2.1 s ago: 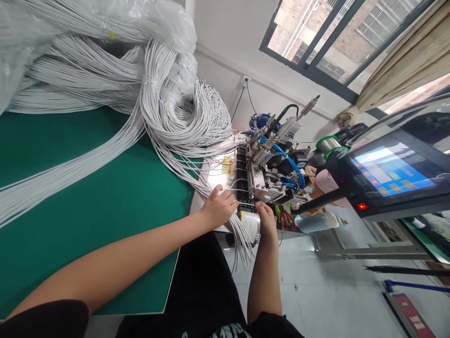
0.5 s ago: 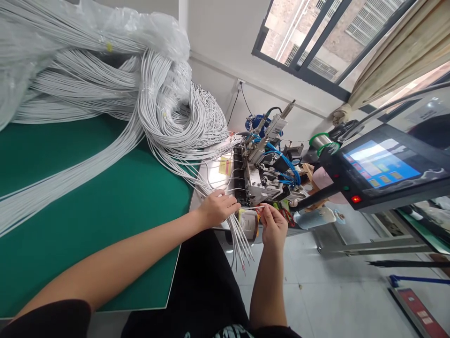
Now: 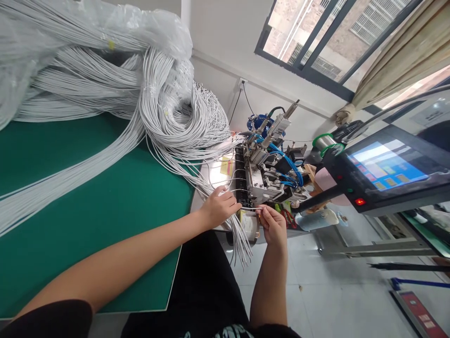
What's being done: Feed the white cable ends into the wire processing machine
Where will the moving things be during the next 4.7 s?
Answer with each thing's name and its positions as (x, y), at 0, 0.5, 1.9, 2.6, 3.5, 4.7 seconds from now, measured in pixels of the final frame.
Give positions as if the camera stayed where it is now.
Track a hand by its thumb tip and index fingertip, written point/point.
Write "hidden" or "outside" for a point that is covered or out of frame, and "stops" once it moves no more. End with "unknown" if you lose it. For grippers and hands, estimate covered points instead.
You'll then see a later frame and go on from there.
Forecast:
left hand: (236, 204)/(239, 205) (233, 204)/(241, 205) (224, 206)/(235, 203) (228, 203)/(234, 201) (230, 206)/(241, 206) (224, 206)/(236, 203)
right hand: (264, 208)/(258, 206) (257, 206)/(256, 208) (271, 220)/(266, 226) (243, 258)/(243, 263) (265, 208)/(261, 212) (259, 206)/(257, 215)

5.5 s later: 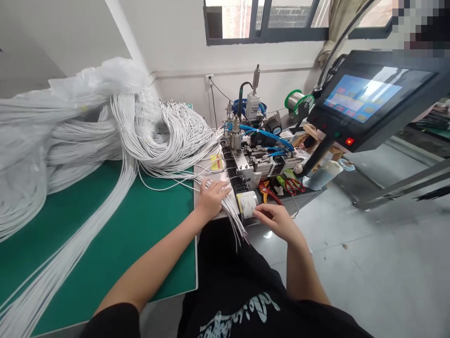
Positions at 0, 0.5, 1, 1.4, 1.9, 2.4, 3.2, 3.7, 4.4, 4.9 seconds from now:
white cable: hidden (249, 201) (247, 191) (246, 188) (243, 187) (241, 187) (236, 186) hidden hidden hidden
white cable: hidden hidden hidden hidden hidden hidden (246, 224) (250, 192) (244, 186) (246, 188)
left hand: (223, 193)/(232, 190) (232, 198)/(241, 193) (231, 196)/(238, 194) (228, 193)/(239, 190) (225, 194)/(236, 188) (226, 194)/(233, 189) (225, 192)/(234, 189) (234, 201)/(244, 195) (230, 190)/(236, 187) (235, 195)/(240, 191)
right hand: (254, 212)/(255, 219) (256, 207)/(256, 209) unknown

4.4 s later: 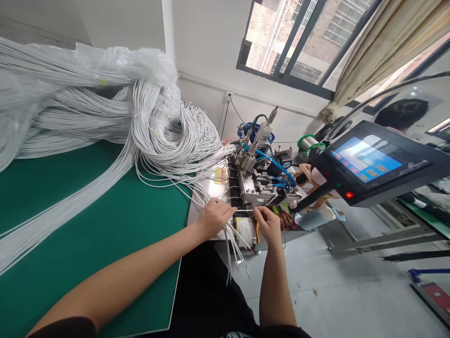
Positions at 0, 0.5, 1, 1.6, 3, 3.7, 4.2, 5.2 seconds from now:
white cable: hidden hidden hidden hidden (248, 219) (243, 210) (242, 209) (237, 206)
left hand: (230, 212)/(236, 209) (235, 219)/(240, 215) (229, 211)/(236, 210) (225, 212)/(233, 210) (233, 221)/(239, 219) (224, 214)/(235, 209) (221, 215)/(234, 209) (224, 211)/(235, 207)
right hand: (255, 209)/(254, 215) (257, 209)/(256, 215) (251, 208)/(252, 214) (250, 209)/(251, 214) (261, 218)/(259, 222) (251, 209)/(253, 216) (250, 209)/(252, 215) (243, 246)/(244, 248)

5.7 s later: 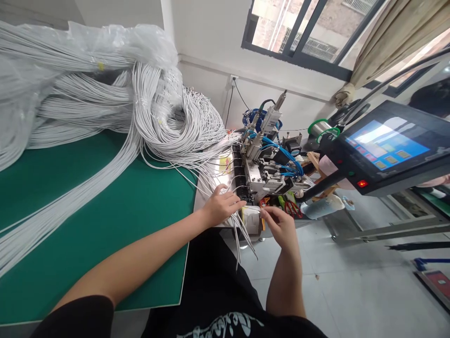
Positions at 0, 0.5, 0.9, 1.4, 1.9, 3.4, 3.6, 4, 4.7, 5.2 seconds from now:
white cable: (252, 208) (250, 201) (249, 199) (248, 199) (244, 194) hidden hidden hidden hidden hidden
left hand: (234, 203)/(243, 204) (233, 201)/(243, 201) (231, 201)/(242, 199) (228, 204)/(241, 199) (225, 204)/(238, 197) (232, 200)/(238, 203) (236, 201)/(243, 203) (242, 206)/(245, 204) (241, 204)/(244, 203) (232, 203)/(243, 199)
right hand: (262, 212)/(260, 215) (261, 197)/(258, 201) (257, 198)/(259, 205) (256, 198)/(257, 205) (254, 226)/(254, 232) (260, 202)/(256, 202) (261, 201)/(257, 200) (263, 201)/(257, 198) (262, 200)/(257, 199) (257, 198)/(257, 203)

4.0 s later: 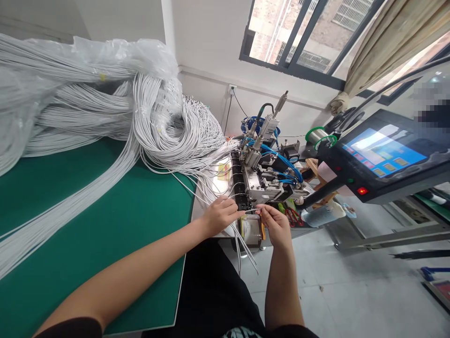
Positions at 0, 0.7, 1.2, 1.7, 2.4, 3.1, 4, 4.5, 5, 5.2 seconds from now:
bunch of white cables: (236, 233) (237, 232) (236, 231) (236, 231) (234, 229) (235, 231) (233, 242) (234, 238) (236, 235) (235, 233)
white cable: (251, 211) (250, 210) (248, 207) (247, 207) (242, 205) hidden hidden hidden hidden hidden
white cable: hidden hidden hidden hidden (242, 241) (244, 243) (252, 215) (250, 213) (249, 208) (247, 206)
left hand: (240, 214)/(244, 212) (239, 212)/(243, 211) (230, 211)/(242, 207) (227, 213)/(239, 207) (227, 211)/(238, 206) (229, 211)/(240, 211) (239, 217)/(237, 217) (234, 211)/(235, 215) (232, 211)/(242, 208) (230, 210)/(240, 206)
right hand: (263, 209)/(256, 206) (261, 208)/(256, 207) (256, 206)/(256, 211) (256, 206)/(256, 213) (252, 244)/(250, 245) (254, 251)/(254, 256) (266, 211)/(261, 209) (264, 209)/(259, 210) (258, 210)/(258, 211) (257, 206)/(256, 210)

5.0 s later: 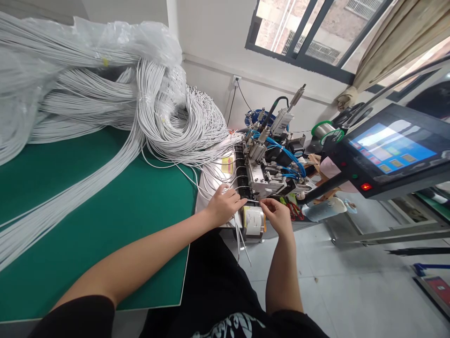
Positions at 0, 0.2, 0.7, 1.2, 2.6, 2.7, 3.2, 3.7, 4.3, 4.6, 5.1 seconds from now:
white cable: hidden hidden hidden hidden (243, 241) (242, 242) (256, 209) (257, 208) (253, 201) (249, 199) (248, 200)
left hand: (236, 203)/(246, 200) (234, 202)/(244, 198) (232, 203)/(241, 200) (231, 205)/(240, 198) (233, 205)/(242, 202) (232, 205)/(241, 202) (243, 209)/(247, 206) (241, 209)/(244, 208) (233, 204)/(244, 200) (228, 205)/(241, 199) (228, 205)/(240, 199)
right hand: (261, 203)/(260, 204) (260, 199)/(259, 203) (258, 199)/(260, 205) (267, 209)/(266, 215) (249, 239)/(238, 239) (247, 242)/(236, 243) (271, 214)/(268, 211) (276, 208)/(268, 207) (261, 203)/(260, 204) (260, 199)/(259, 203) (258, 199)/(259, 204)

